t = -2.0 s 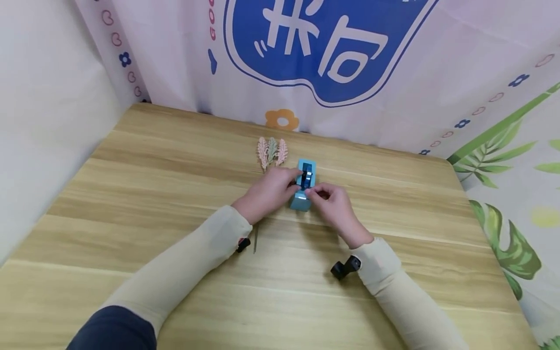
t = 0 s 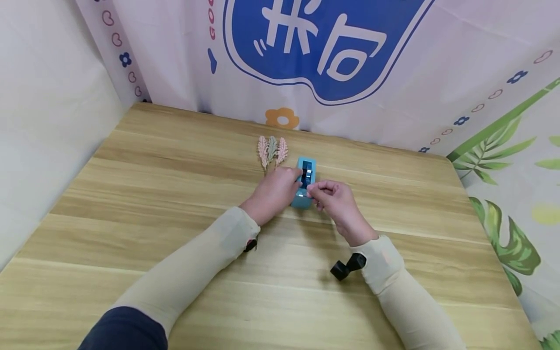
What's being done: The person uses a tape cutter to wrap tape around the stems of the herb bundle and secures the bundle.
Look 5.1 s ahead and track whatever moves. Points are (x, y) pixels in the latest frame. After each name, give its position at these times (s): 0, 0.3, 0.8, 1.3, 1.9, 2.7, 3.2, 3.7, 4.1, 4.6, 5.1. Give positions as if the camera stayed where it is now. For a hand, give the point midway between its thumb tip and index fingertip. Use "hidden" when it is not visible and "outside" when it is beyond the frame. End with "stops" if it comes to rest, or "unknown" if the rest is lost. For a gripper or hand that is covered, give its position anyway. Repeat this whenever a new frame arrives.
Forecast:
right hand: (300, 189) (301, 190) (301, 193) (301, 197) (302, 202) (301, 210) (301, 215) (300, 223) (299, 226) (300, 229) (300, 232)

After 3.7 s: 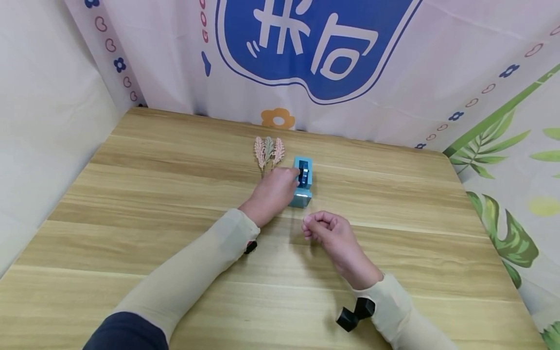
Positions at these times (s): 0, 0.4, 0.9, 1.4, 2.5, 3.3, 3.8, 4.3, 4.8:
pink and green herb bundle: (268, 161) (268, 161) (268, 161) (268, 161) (266, 167) (266, 141) (261, 156) (253, 179) (245, 206)
left hand: (292, 180) (292, 179) (292, 179) (292, 180) (254, 193) (241, 170) (225, 181) (210, 199) (198, 219)

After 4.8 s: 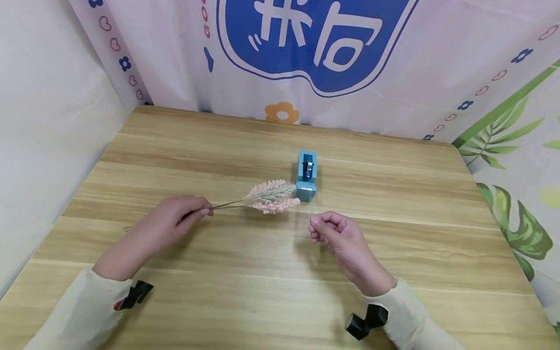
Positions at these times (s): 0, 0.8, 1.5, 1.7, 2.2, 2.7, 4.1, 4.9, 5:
pink and green herb bundle: (249, 201) (282, 218) (320, 212) (330, 212) (343, 211) (342, 212) (341, 212) (345, 211) (359, 211)
left hand: (203, 214) (236, 227) (275, 220) (283, 219) (297, 218) stops

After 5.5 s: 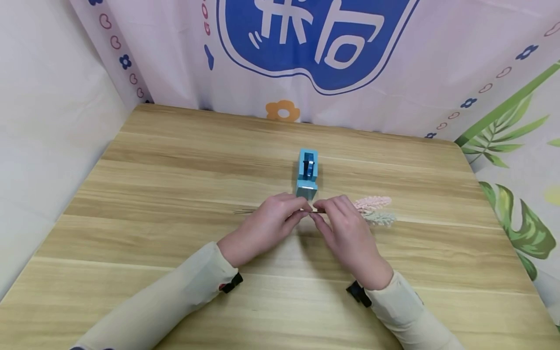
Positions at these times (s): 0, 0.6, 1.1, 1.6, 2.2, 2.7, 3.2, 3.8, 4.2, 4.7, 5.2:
pink and green herb bundle: (362, 211) (365, 211) (370, 218) (372, 219) (374, 220) (376, 222) (373, 218) (373, 215) (372, 218) (374, 220) (371, 216)

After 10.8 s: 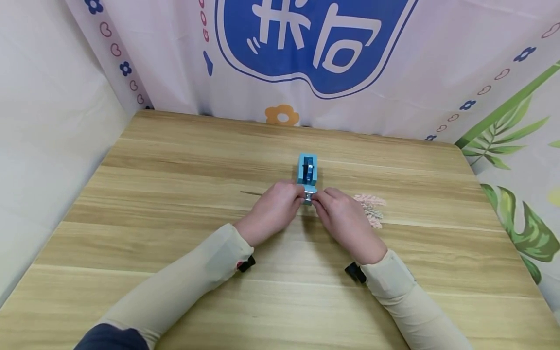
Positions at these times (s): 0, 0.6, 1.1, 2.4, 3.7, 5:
pink and green herb bundle: (362, 208) (360, 207) (358, 208) (359, 205) (362, 205) (376, 215)
left hand: (297, 201) (297, 201) (296, 201) (298, 181) (295, 197) (297, 204)

